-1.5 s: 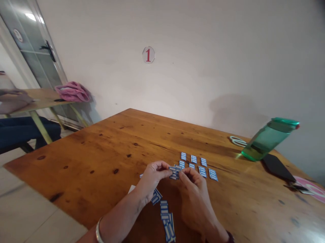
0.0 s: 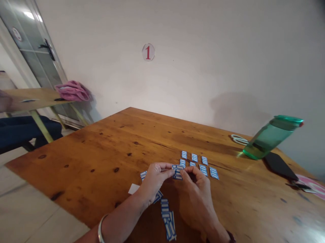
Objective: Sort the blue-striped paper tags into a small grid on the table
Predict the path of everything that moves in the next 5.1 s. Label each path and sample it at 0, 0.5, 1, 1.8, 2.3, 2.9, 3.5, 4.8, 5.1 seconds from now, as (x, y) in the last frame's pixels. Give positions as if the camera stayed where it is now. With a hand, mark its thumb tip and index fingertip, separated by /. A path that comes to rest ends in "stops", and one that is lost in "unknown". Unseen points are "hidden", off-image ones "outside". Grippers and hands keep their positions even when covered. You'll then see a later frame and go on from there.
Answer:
small stack of blue-striped paper tags: (177, 172) (177, 172) (177, 173) (177, 173) (166, 163) (124, 179) (122, 184) (166, 220) (167, 219)
blue-striped paper tag with white back: (134, 189) (134, 189) (134, 189) (134, 189) (134, 189) (134, 189) outside (189, 230) (182, 240)
left hand: (180, 172)/(180, 171) (180, 172)/(182, 171) (180, 172)/(183, 172) (184, 175)/(183, 172) (169, 162)/(167, 161) (125, 179)/(124, 177) (120, 184)/(121, 180) (173, 222)/(171, 214) (171, 221)/(171, 214)
right hand: (181, 170)/(181, 174) (181, 170)/(182, 176) (180, 171)/(181, 178) (179, 171)/(180, 177) (176, 174)/(174, 172) (165, 197)/(150, 189) outside/(124, 237) (192, 232)/(191, 233) (186, 241)/(186, 239)

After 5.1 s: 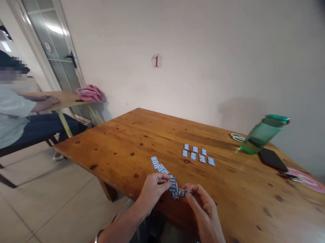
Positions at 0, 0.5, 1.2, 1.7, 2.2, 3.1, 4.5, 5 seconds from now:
small stack of blue-striped paper tags: (172, 184) (172, 183) (172, 184) (175, 186) (175, 183) (176, 184) (147, 164) (143, 165)
blue-striped paper tag with white back: (183, 193) (180, 188) (182, 185) (182, 186) (182, 185) (182, 184) hidden hidden
blue-striped paper tag: (171, 181) (171, 181) (171, 181) (171, 181) (171, 181) (171, 181) (171, 181) (157, 185)
left hand: (175, 184)/(175, 182) (178, 186)/(174, 183) (175, 184)/(174, 184) (177, 186)/(175, 188) (178, 185)/(182, 183) (177, 184)/(179, 185) (148, 163)/(148, 163) (144, 165)/(145, 164)
right hand: (186, 192)/(186, 194) (176, 188)/(178, 185) (180, 186)/(178, 188) (178, 187)/(177, 190) (179, 186)/(178, 189) (180, 186)/(180, 188) (183, 193)/(183, 185) (165, 197)/(158, 185)

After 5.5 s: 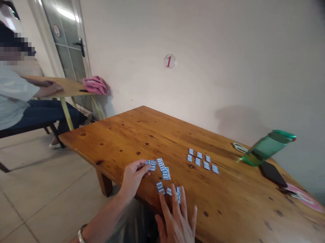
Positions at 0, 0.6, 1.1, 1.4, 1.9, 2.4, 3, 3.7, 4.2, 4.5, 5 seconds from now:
small stack of blue-striped paper tags: (151, 165) (151, 165) (151, 165) (152, 166) (151, 166) (151, 166) (152, 166) (152, 166) (156, 184) (165, 196) (167, 160)
blue-striped paper tag: (160, 188) (157, 195) stops
blue-striped paper tag: (178, 194) (178, 186) stops
blue-striped paper tag: (170, 192) (174, 186) stops
blue-striped paper tag: (165, 171) (165, 171) (160, 176) (159, 177) (160, 177) (172, 179) hidden hidden (173, 175) stops
blue-striped paper tag: (167, 175) (167, 175) (162, 180) (160, 181) (160, 181) (160, 181) (161, 178) (160, 177) (186, 180) (186, 192) (191, 164)
left hand: (152, 165)/(152, 165) (152, 166)/(152, 165) (152, 166)/(152, 165) (152, 166)/(152, 165) (152, 165)/(152, 166) (152, 166)/(153, 166) (151, 165)/(152, 166) (151, 166)/(153, 166) (157, 182)/(155, 184) (168, 195)/(165, 196) (171, 160)/(167, 159)
right hand: (161, 211)/(158, 193) (179, 210)/(181, 195) (161, 190)/(159, 181) (159, 195)/(161, 180) (169, 181)/(162, 174) (172, 191)/(163, 179) (163, 181)/(164, 180) (166, 179)/(162, 179) (186, 183)/(183, 179) (187, 194)/(183, 190) (189, 166)/(192, 168)

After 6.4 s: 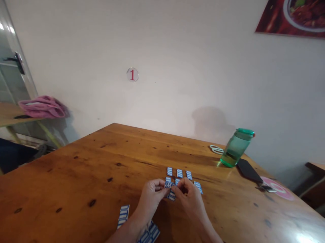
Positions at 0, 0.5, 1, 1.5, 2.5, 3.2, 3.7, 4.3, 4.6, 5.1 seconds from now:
small stack of blue-striped paper tags: (170, 190) (169, 187) (170, 188) (171, 190) (172, 191) (172, 192) (169, 195) (167, 195) (164, 200) (163, 201)
left hand: (175, 190)/(171, 190) (172, 186)/(167, 185) (171, 187)/(168, 188) (171, 185)/(170, 189) (172, 187)/(168, 190) (171, 185)/(167, 188) (169, 183)/(168, 192) (162, 194)/(166, 193) (153, 188)/(158, 175) (152, 219)/(155, 191)
right hand: (172, 185)/(178, 192) (169, 186)/(167, 187) (171, 187)/(170, 188) (172, 186)/(171, 186) (173, 187)/(172, 188) (172, 189)/(170, 190) (168, 191)/(169, 194) (166, 196)/(169, 202) (168, 202)/(163, 204) (168, 202)/(165, 208)

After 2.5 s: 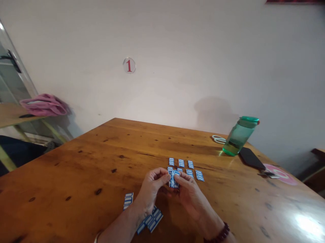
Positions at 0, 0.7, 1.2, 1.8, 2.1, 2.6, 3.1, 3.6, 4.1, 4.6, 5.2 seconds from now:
small stack of blue-striped paper tags: (173, 179) (173, 180) (171, 183) (168, 182) (166, 187) (165, 188) (165, 188) (168, 180) (169, 181) (168, 183) (176, 175)
left hand: (173, 175)/(170, 178) (172, 173)/(169, 176) (170, 171)/(169, 180) (164, 182)/(168, 181) (155, 176)/(160, 165) (155, 204)/(158, 179) (157, 209)/(160, 184) (161, 171)/(164, 166) (167, 178)/(168, 180) (163, 180)/(168, 183) (160, 172)/(164, 171)
right hand: (174, 175)/(173, 176) (173, 177)/(172, 178) (170, 179)/(170, 182) (168, 183)/(171, 189) (170, 189)/(165, 191) (170, 189)/(167, 194) (170, 189)/(167, 193) (167, 182)/(168, 187) (168, 178)/(169, 184) (169, 182)/(170, 185) (179, 174)/(180, 179)

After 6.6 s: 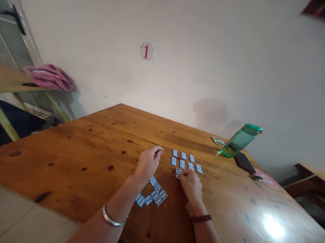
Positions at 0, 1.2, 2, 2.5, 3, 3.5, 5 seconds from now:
blue-striped paper tag: (140, 200) (136, 211) (139, 226) (139, 226) (139, 226) (139, 226) hidden
blue-striped paper tag: (161, 198) (161, 200) (159, 227) (161, 227) (161, 227) (159, 228) (179, 238)
blue-striped paper tag: (155, 184) (155, 184) (155, 184) (155, 184) (155, 184) (157, 187) (147, 235)
blue-striped paper tag: (133, 180) (133, 180) (118, 191) (117, 197) stops
left hand: (160, 151)/(164, 152) (130, 240)/(141, 204) (117, 217)/(125, 197) (143, 219)/(148, 202) (153, 179)/(156, 174) (154, 184)/(155, 185) (152, 232)/(155, 227)
right hand: (183, 173)/(181, 177) (158, 221)/(154, 201) (165, 225)/(161, 220) (177, 218)/(173, 210) (178, 224)/(174, 215) outside/(159, 219) outside/(179, 238)

